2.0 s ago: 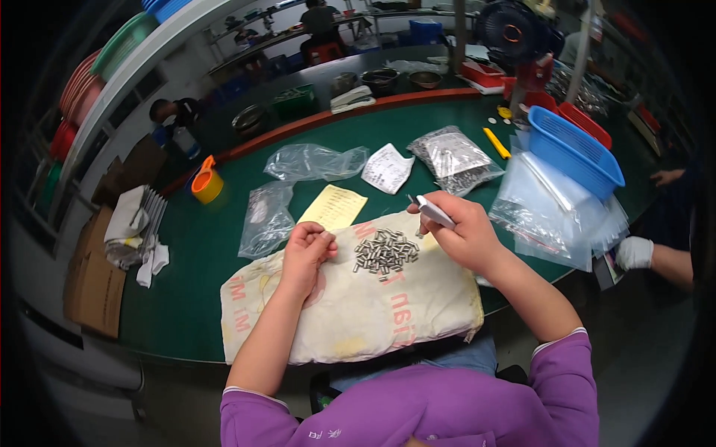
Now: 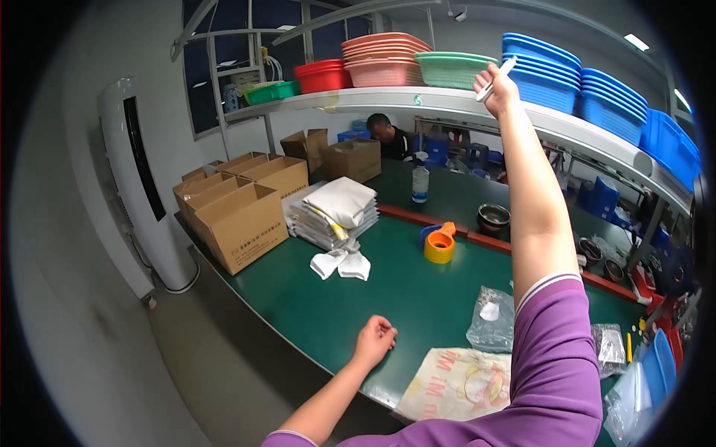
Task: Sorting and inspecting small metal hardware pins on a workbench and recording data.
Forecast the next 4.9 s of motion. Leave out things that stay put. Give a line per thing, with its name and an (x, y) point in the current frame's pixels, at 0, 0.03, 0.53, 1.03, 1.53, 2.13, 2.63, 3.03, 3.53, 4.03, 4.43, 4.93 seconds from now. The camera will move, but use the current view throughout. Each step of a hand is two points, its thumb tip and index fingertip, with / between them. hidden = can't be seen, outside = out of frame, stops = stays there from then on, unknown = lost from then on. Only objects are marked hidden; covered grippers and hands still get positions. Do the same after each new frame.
white utility knife: (497, 79) (496, 76) (500, 45) (459, 30) (457, 38) (511, 12) (489, 128) (470, 60) (512, 12) (606, 67) (584, 40) (554, 76)
light green plastic basket: (455, 58) (456, 55) (440, 55) (444, 55) (441, 48) (470, 6) (401, 70) (441, 34) (466, 10) (532, 39) (459, 8) (466, 48)
light green plastic basket: (454, 75) (454, 75) (444, 72) (448, 69) (446, 69) (459, 63) (459, 63) (459, 63) (439, 84) (485, 91) stops
left hand: (394, 327)/(388, 325) (395, 328)/(389, 325) (396, 332)/(390, 328) (397, 331)/(391, 328) (399, 332)/(393, 329) (397, 332)/(392, 330) (396, 327)/(393, 324) (397, 313)/(398, 307) (436, 139)/(440, 94) (432, 177)/(434, 144) (378, 256)/(371, 228) (363, 319)/(353, 299)
right hand: (486, 63)/(485, 63) (487, 61)/(486, 61) (480, 44)/(478, 39) (463, 49)/(473, 49) (463, 44)/(472, 46) (499, 11)/(505, 9) (500, 105)/(485, 93) (480, 59)/(472, 54) (505, 18)/(509, 12) (584, 59)/(587, 55) (540, 28)/(540, 23) (530, 72)/(529, 74)

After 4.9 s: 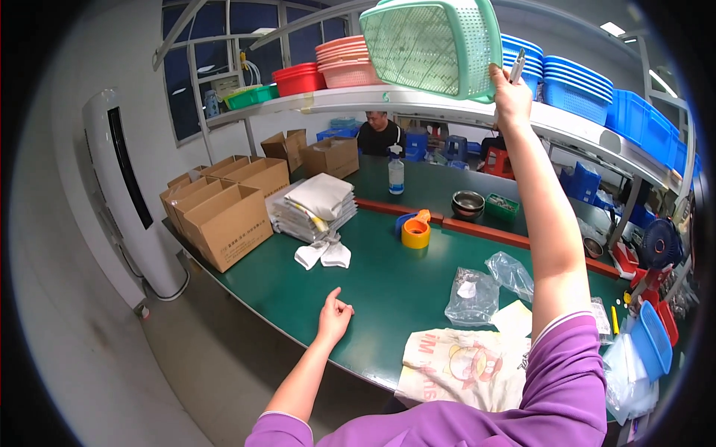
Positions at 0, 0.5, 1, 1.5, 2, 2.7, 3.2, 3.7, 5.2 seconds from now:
white utility knife: (517, 67) (556, 85) (398, 253) (523, 265) (539, 335) (540, 340) (536, 344) (536, 358) (541, 358)
light green plastic basket: (431, 47) (483, 89) (385, 272) (371, 289) stops
left hand: (349, 306)/(338, 288) (350, 304)/(340, 285) (277, 299)/(274, 295) (347, 287)/(350, 280) (498, 335)/(499, 332) (515, 335)/(516, 335) (517, 343)/(519, 343) (527, 358)/(527, 352) (521, 346)/(522, 340)
right hand: (492, 64)/(493, 67) (522, 79)/(521, 85) (420, 260)/(420, 251) (512, 286)/(505, 278) (539, 347)/(538, 342) (538, 352)/(536, 348) (535, 358)/(536, 353) (536, 362)/(539, 351) (547, 361)/(536, 348)

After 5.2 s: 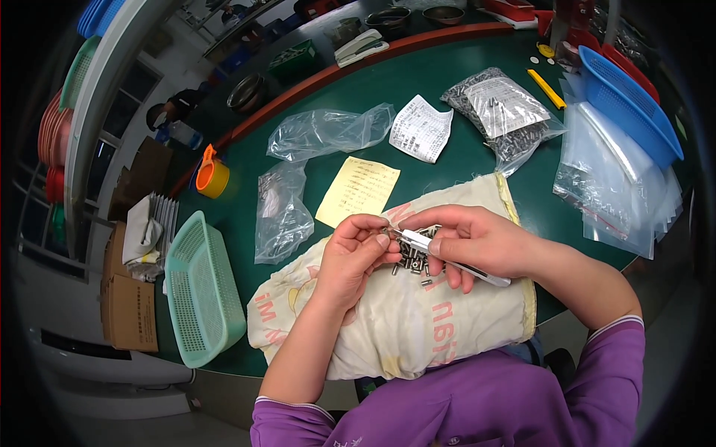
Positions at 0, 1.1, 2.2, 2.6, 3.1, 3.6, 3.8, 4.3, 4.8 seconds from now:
white utility knife: (425, 242) (426, 232) (416, 234) (423, 233) (413, 225) (422, 231) (420, 231) (422, 232) (504, 176)
left hand: (383, 236)/(381, 222) (386, 237)/(386, 226) (379, 230)/(379, 217) (383, 234)/(381, 221) (379, 230)/(377, 219) (383, 233)/(379, 217) (384, 234)/(380, 219) (387, 237)/(383, 224) (396, 245)/(395, 235)
right hand: (435, 246)/(408, 227) (444, 242)/(427, 222) (438, 242)/(410, 224) (438, 240)/(415, 224) (448, 229)/(425, 216) (435, 243)/(418, 220) (434, 242)/(416, 221) (438, 244)/(421, 224) (448, 231)/(433, 221)

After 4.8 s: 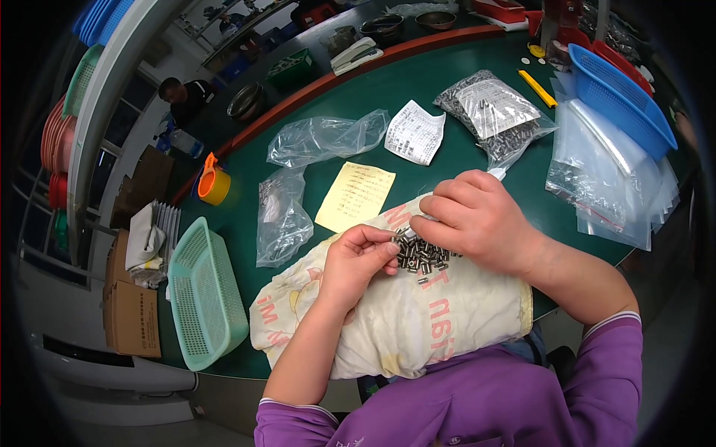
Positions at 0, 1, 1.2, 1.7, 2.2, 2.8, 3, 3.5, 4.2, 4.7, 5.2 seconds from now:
white utility knife: (494, 174) (414, 236) (418, 230) (449, 198) (442, 210) (430, 243) (426, 244) (424, 207) (415, 231) (415, 233) (500, 180)
small metal pin: (395, 238) (384, 232) (380, 231) (378, 226) (381, 227) hidden hidden hidden hidden hidden hidden
small metal pin: hidden hidden hidden hidden hidden (404, 249) (399, 253) (383, 231) (384, 233) stops
left hand: (393, 246)/(392, 236) (385, 239)/(377, 226) (383, 239)/(377, 226) (373, 229)/(378, 218) (375, 229)/(386, 214) (399, 248)/(405, 242) (404, 252)/(406, 240) (380, 237)/(382, 222) (384, 238)/(378, 225) (385, 240)/(380, 230) (383, 239)/(381, 233)
right hand: (442, 230)/(427, 221) (432, 246)/(414, 232) (434, 241)/(415, 219) (450, 212)/(443, 196) (449, 221)/(447, 209) (428, 247)/(403, 231) (422, 252)/(397, 233) (440, 218)/(418, 193) (440, 234)/(412, 224) (434, 239)/(414, 223) (441, 235)/(420, 223)

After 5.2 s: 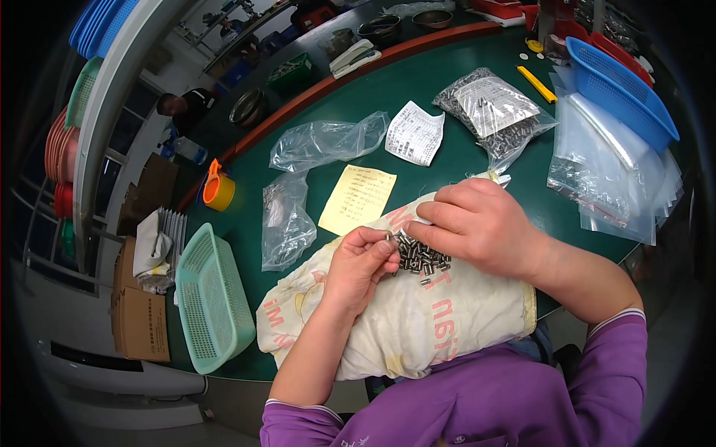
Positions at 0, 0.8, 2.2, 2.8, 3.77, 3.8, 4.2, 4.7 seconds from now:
white utility knife: (499, 179) (415, 230) (413, 212) (411, 229) stops
left hand: (385, 241)/(384, 235) (383, 238)/(377, 226) (377, 236)/(375, 227) (381, 239)/(376, 228) (377, 231)/(382, 218) (377, 232)/(383, 219) (381, 234)/(384, 222) (383, 236)/(386, 228)
right hand: (442, 235)/(420, 225) (435, 235)/(415, 221) (438, 223)/(423, 205) (433, 238)/(416, 222) (434, 232)/(416, 213) (434, 232)/(416, 214) (432, 235)/(415, 217) (433, 236)/(419, 220)

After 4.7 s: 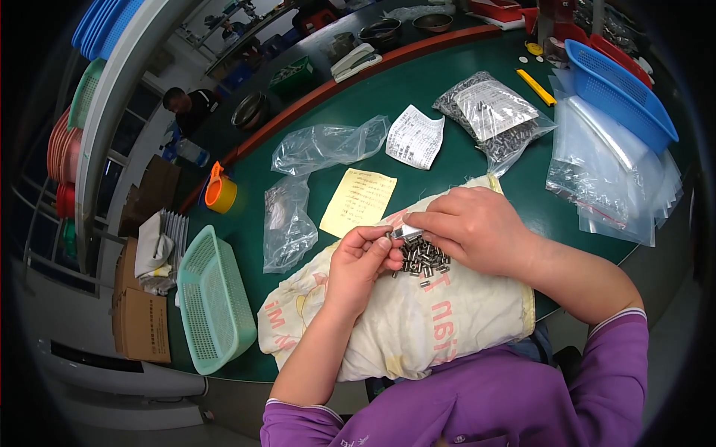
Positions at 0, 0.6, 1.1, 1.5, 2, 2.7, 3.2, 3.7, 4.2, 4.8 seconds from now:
white utility knife: (409, 229) (485, 164) (414, 231) (413, 235) (411, 229) (443, 195) (448, 215) (446, 219) (432, 255) (440, 205)
small metal pin: hidden hidden hidden hidden hidden hidden hidden hidden (407, 254) (388, 234)
left hand: (384, 238)/(387, 230) (389, 242)/(394, 234) (377, 233)/(383, 221) (382, 236)/(386, 225) (384, 237)/(389, 228) (376, 234)/(385, 222) (379, 235)/(388, 217) (379, 234)/(388, 220) (401, 251)/(417, 248) (384, 239)/(389, 232)
right hand: (433, 238)/(419, 222) (439, 230)/(426, 224) (431, 234)/(414, 221) (434, 234)/(414, 225) (433, 232)/(418, 219) (446, 204)/(436, 182) (456, 224)/(445, 216) (451, 232)/(447, 219) (425, 260)/(416, 242) (436, 219)/(421, 195)

